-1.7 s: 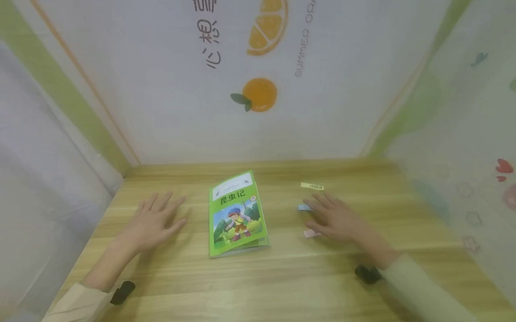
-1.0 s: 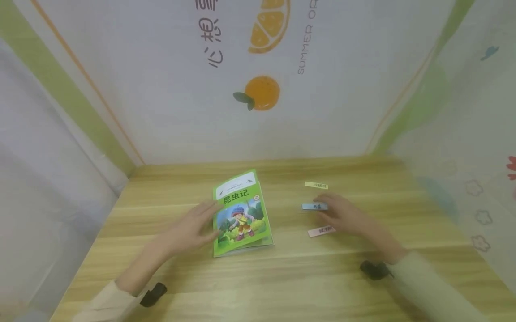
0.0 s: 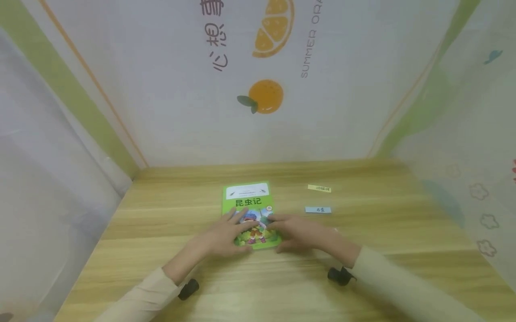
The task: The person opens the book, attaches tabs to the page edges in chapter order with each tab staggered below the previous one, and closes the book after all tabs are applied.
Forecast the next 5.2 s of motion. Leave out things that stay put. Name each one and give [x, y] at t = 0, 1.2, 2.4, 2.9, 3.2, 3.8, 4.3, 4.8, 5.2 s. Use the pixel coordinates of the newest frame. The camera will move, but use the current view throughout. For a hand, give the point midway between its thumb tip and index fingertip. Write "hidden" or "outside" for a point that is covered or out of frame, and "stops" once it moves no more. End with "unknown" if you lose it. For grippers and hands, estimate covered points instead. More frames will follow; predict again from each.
green illustrated book: [250, 216] [249, 215] [249, 213] [249, 213] [250, 212] [251, 214] [250, 217] [242, 216] [231, 215]
left hand: [252, 235] [251, 236] [250, 229] [249, 227] [248, 226] [242, 222] [224, 212] [199, 202] [184, 203]
right hand: [267, 242] [269, 240] [266, 229] [264, 224] [267, 219] [280, 216] [280, 219] [277, 223] [271, 227]

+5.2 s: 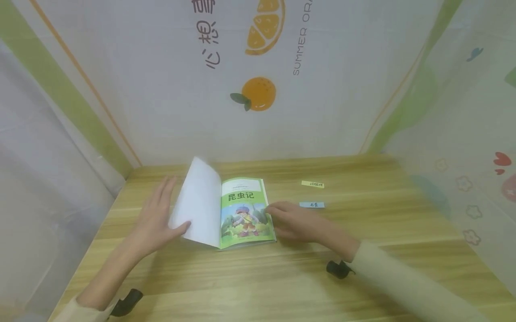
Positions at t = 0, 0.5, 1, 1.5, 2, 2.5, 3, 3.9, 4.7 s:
left hand: [179, 201] [178, 215] [219, 219] [235, 219] unknown
right hand: [265, 223] [263, 227] [254, 232] [256, 231] [262, 227] [264, 228] [263, 230] [265, 225] [263, 206]

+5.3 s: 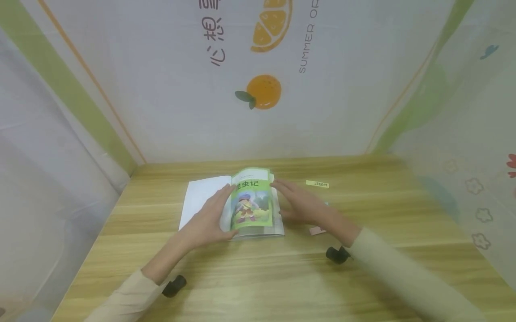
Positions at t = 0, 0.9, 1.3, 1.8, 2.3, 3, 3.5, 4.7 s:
left hand: [232, 209] [207, 206] [231, 215] [236, 218] [236, 219] [236, 219] [238, 219] [241, 215]
right hand: [270, 199] [271, 210] [261, 218] [260, 227] [265, 229] [268, 226] [264, 220] [265, 204]

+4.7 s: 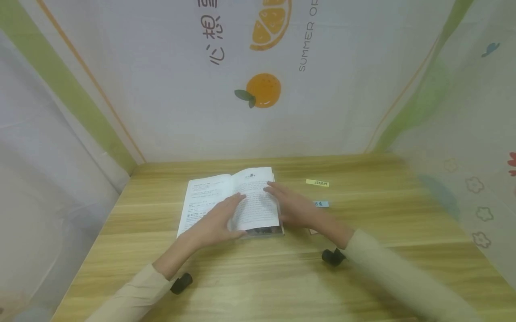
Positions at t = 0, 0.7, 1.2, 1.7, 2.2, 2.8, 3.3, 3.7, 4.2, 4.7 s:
left hand: [241, 214] [205, 190] [215, 209] [241, 219] [244, 219] [242, 219] [244, 221] stops
right hand: [265, 203] [276, 204] [261, 214] [259, 229] [264, 231] [265, 230] [264, 231] [265, 230] [265, 222] [267, 213]

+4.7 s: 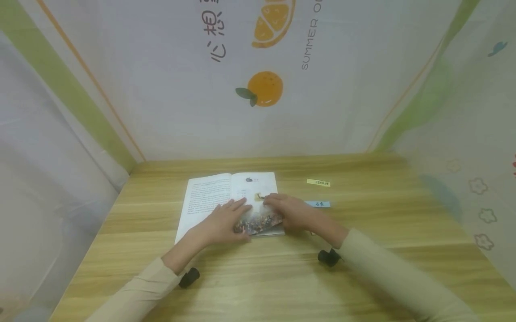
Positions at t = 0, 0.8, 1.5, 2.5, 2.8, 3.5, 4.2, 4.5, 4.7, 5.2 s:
left hand: [247, 222] [210, 187] [208, 199] [234, 203] [235, 193] [234, 184] [229, 203] [228, 215] [229, 221] [231, 235]
right hand: [268, 213] [281, 198] [264, 214] [253, 232] stops

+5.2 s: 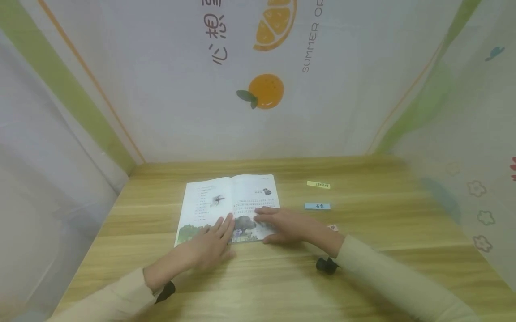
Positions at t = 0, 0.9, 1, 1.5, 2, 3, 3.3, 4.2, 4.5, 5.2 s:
yellow sticky tab pad: [318, 184] [318, 184] [318, 184] [315, 187] [318, 189] [290, 197] [282, 200] [261, 203] [259, 205] [259, 207]
left hand: [232, 237] [238, 225] [238, 225] [239, 227] [239, 227] [241, 226] [242, 223] [252, 205] [250, 207] [249, 209]

